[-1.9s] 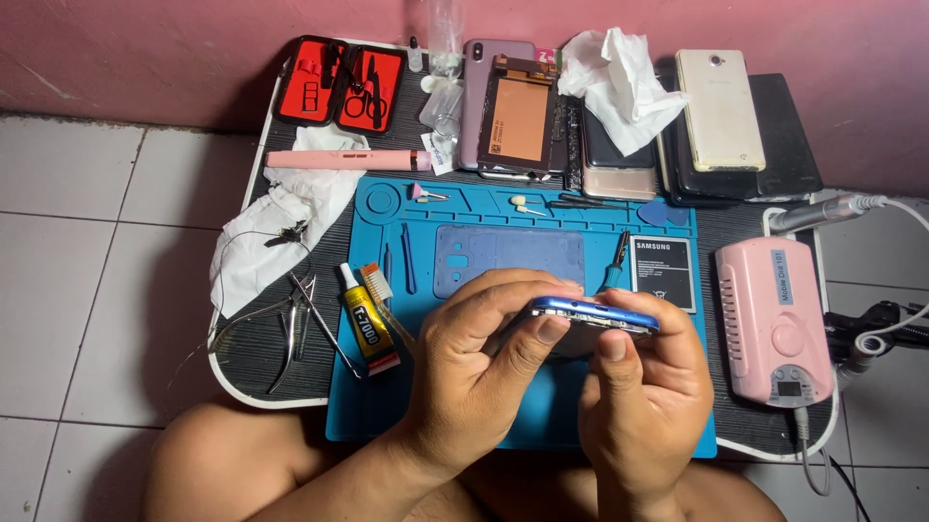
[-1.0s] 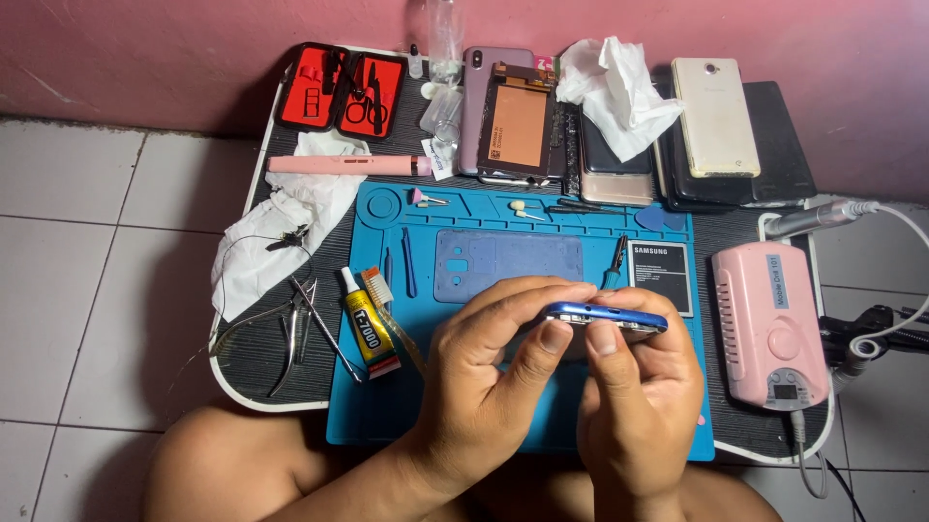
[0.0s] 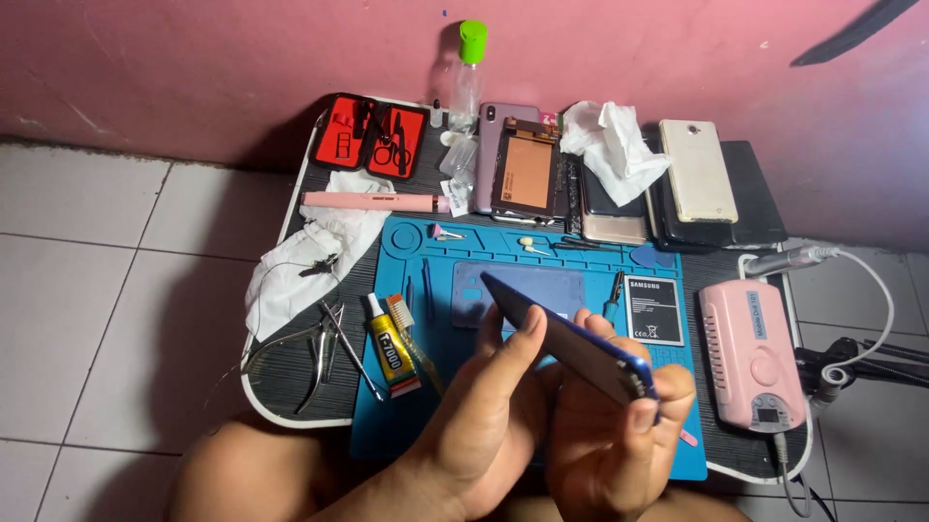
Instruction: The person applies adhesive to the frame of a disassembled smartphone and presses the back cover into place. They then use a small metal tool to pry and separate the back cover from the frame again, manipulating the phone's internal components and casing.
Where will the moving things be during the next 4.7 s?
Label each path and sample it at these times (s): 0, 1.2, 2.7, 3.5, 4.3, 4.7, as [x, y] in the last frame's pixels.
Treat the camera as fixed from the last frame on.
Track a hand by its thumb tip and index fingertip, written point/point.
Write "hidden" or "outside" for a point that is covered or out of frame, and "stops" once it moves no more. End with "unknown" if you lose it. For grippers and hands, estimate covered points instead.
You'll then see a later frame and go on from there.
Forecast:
blue phone frame: [572, 331] [506, 299] [532, 301] [536, 298] stops
silver phone chassis: [569, 347] [498, 302] [528, 304] [531, 303] [535, 307] [538, 306]
left hand: [536, 317]/[541, 301] [534, 334]/[459, 221] [553, 341]/[496, 242] [553, 342]/[498, 242] [562, 339]/[510, 244] [565, 341]/[513, 242]
right hand: [640, 412]/[648, 392] [541, 397]/[535, 361] [554, 340]/[600, 258] [576, 318]/[582, 277] [575, 324]/[572, 270] [581, 323]/[574, 270]

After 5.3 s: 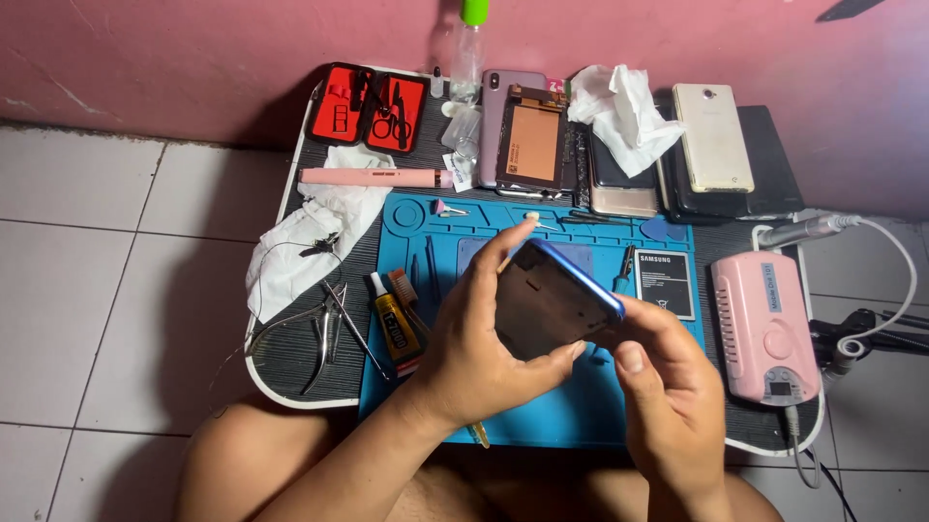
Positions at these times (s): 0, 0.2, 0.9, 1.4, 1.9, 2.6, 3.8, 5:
blue phone frame: [559, 294] [565, 316] [528, 324] [545, 323] [563, 282] [517, 313] [512, 297] [519, 293]
silver phone chassis: [549, 307] [550, 324] [523, 300] [543, 324] [555, 285] [515, 315] [510, 297] [516, 289]
left hand: [576, 346]/[528, 221] [574, 341]/[546, 272] [553, 327]/[513, 314] [574, 314]/[604, 319] [519, 276]/[455, 184] [559, 281]/[511, 211] [549, 271]/[508, 220] [550, 276]/[515, 224]
right hand: [628, 347]/[611, 304] [621, 373]/[622, 343] [603, 391]/[597, 389] [737, 373]/[718, 330] [582, 358]/[594, 337] [557, 316]/[544, 308] [560, 333]/[540, 308] [552, 328]/[544, 328]

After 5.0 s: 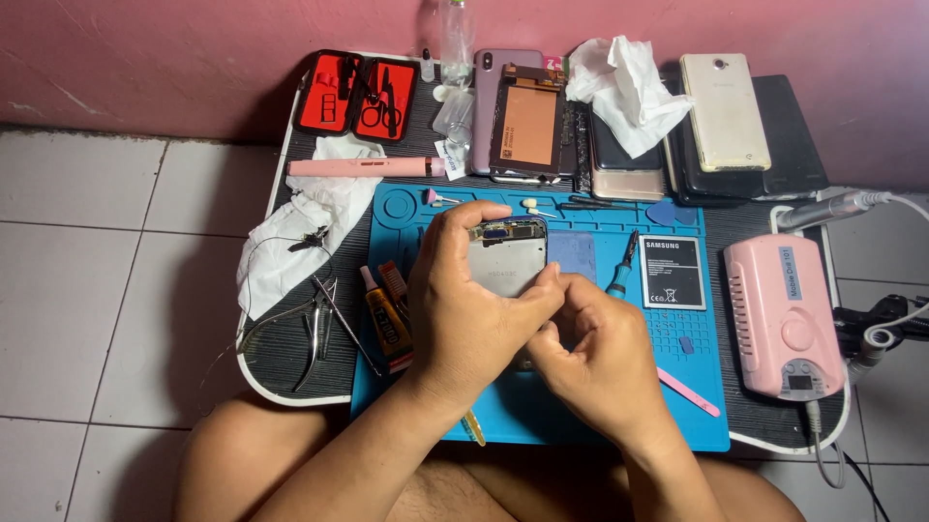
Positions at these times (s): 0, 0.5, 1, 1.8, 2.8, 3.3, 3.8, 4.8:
blue phone frame: [508, 287] [502, 289] [503, 280] [498, 283] [495, 276] [497, 276] [496, 275] [550, 287]
silver phone chassis: [505, 283] [497, 286] [495, 277] [495, 280] [493, 269] [496, 269] [494, 266] [556, 296]
left hand: [540, 268]/[499, 213] [539, 260]/[480, 197] [531, 256]/[477, 191] [526, 260]/[476, 203] [516, 262]/[467, 210] [521, 264]/[469, 211] [522, 260]/[470, 209] [513, 254]/[554, 225]
right hand: [545, 322]/[536, 323] [553, 323]/[535, 281] [547, 289]/[526, 285] [548, 288]/[523, 268] [526, 337]/[509, 316] [526, 336]/[511, 319] [525, 329]/[511, 296] [606, 282]/[650, 250]

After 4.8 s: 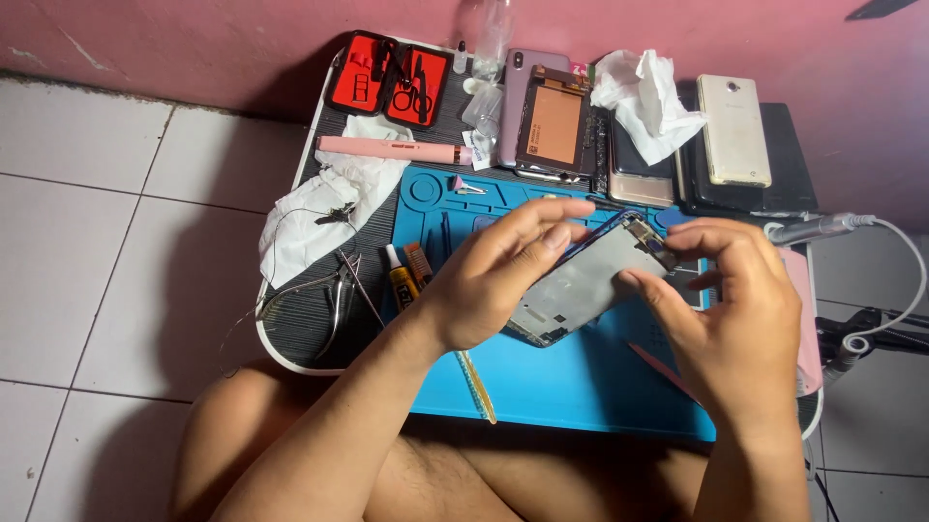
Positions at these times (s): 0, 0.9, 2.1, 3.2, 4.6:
blue phone frame: [581, 273] [582, 271] [551, 286] [557, 270] [558, 279]
silver phone chassis: [586, 281] [631, 264] [577, 271] [578, 249] [571, 262]
left hand: [560, 236]/[592, 214] [501, 197]/[580, 199] [522, 179]/[588, 238] [520, 198]/[576, 233] [486, 179]/[579, 234]
right hand: [629, 273]/[673, 246] [581, 329]/[647, 234] [549, 348]/[600, 269] [562, 334]/[610, 249] [560, 348]/[601, 252]

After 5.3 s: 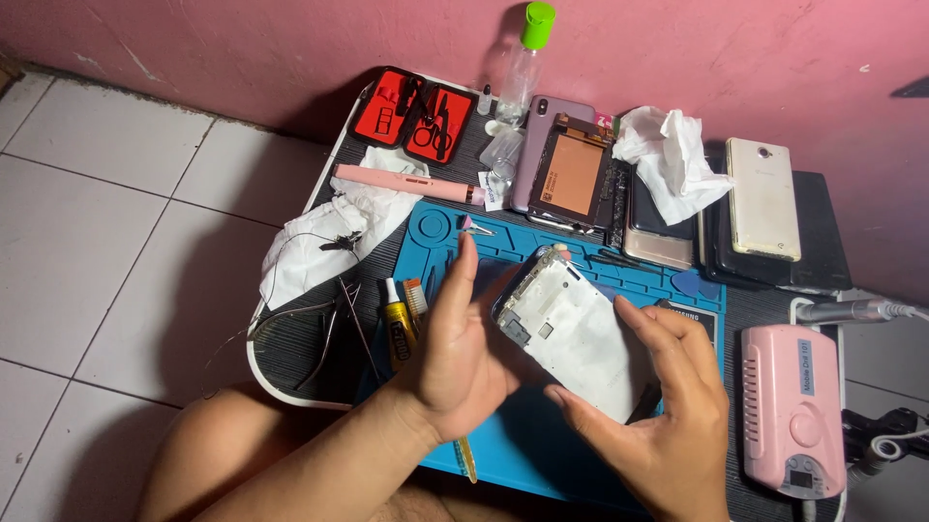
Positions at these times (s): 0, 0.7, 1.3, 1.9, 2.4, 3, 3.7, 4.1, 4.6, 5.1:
blue phone frame: [552, 322] [498, 265] [470, 245] [519, 281] [541, 312] [553, 310] [554, 314] [548, 322] [552, 328] [551, 330]
silver phone chassis: [575, 336] [692, 401] [499, 421] [521, 443] stops
pink tweezers: hidden [658, 445] [658, 445] [717, 408] [628, 368] [557, 326] [559, 328] [625, 374] [609, 379] [604, 378]
left hand: [460, 238]/[574, 250] [408, 211]/[487, 190] [359, 199]/[456, 167] [426, 228]/[507, 191] [476, 260]/[547, 225] [478, 259]/[551, 232] [483, 263]/[550, 234] [487, 261]/[557, 243] [494, 265]/[573, 244] [496, 268]/[572, 242]
right hand: [554, 391]/[621, 302] [686, 464]/[750, 369] [512, 466]/[566, 408] [702, 417]/[742, 417] [608, 347]/[604, 312] [554, 344]/[560, 325] [554, 341]/[560, 322] [599, 369]/[605, 357] [584, 378]/[583, 388] [586, 381]/[581, 384]

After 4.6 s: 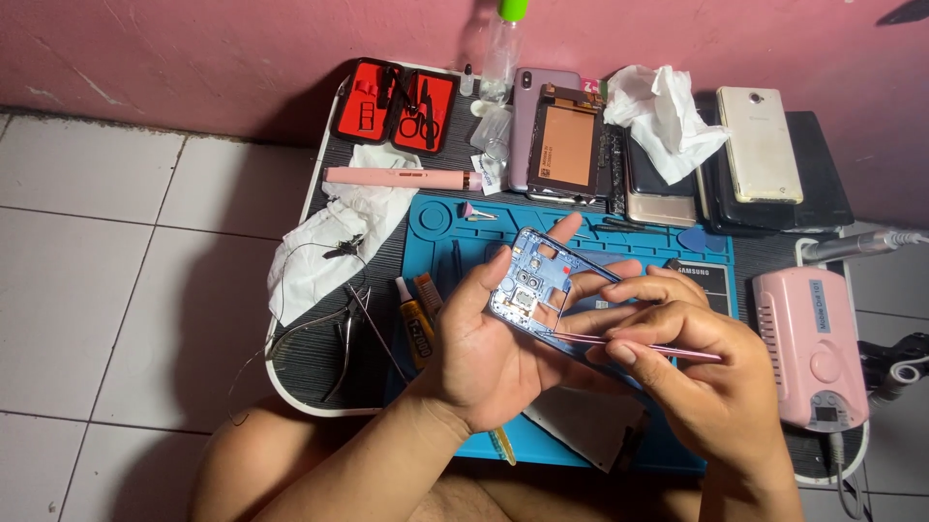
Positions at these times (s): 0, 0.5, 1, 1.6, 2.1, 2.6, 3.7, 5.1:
blue phone frame: [572, 303] [570, 305] [572, 307] [573, 307] [573, 308] [577, 313] [562, 292] [503, 251]
silver phone chassis: [584, 421] [584, 421] [584, 421] [584, 421] [584, 421] [584, 421] [584, 421] [550, 434]
pink tweezers: [642, 347] [636, 345] [630, 340] [629, 340] [636, 339] [640, 352] [698, 384] [669, 353]
left hand: [507, 249]/[580, 215] [509, 251]/[579, 214] [511, 252]/[583, 215] [511, 254]/[579, 214] [511, 258]/[581, 216] [515, 255]/[587, 218] [491, 241]/[555, 196] [365, 201]/[503, 186]
right hand: [611, 348]/[612, 358] [614, 350]/[609, 354] [606, 347]/[597, 343] [604, 346]/[595, 340] [619, 344]/[613, 342] [623, 356]/[621, 357] [677, 368]/[700, 383] [568, 449]/[609, 362]

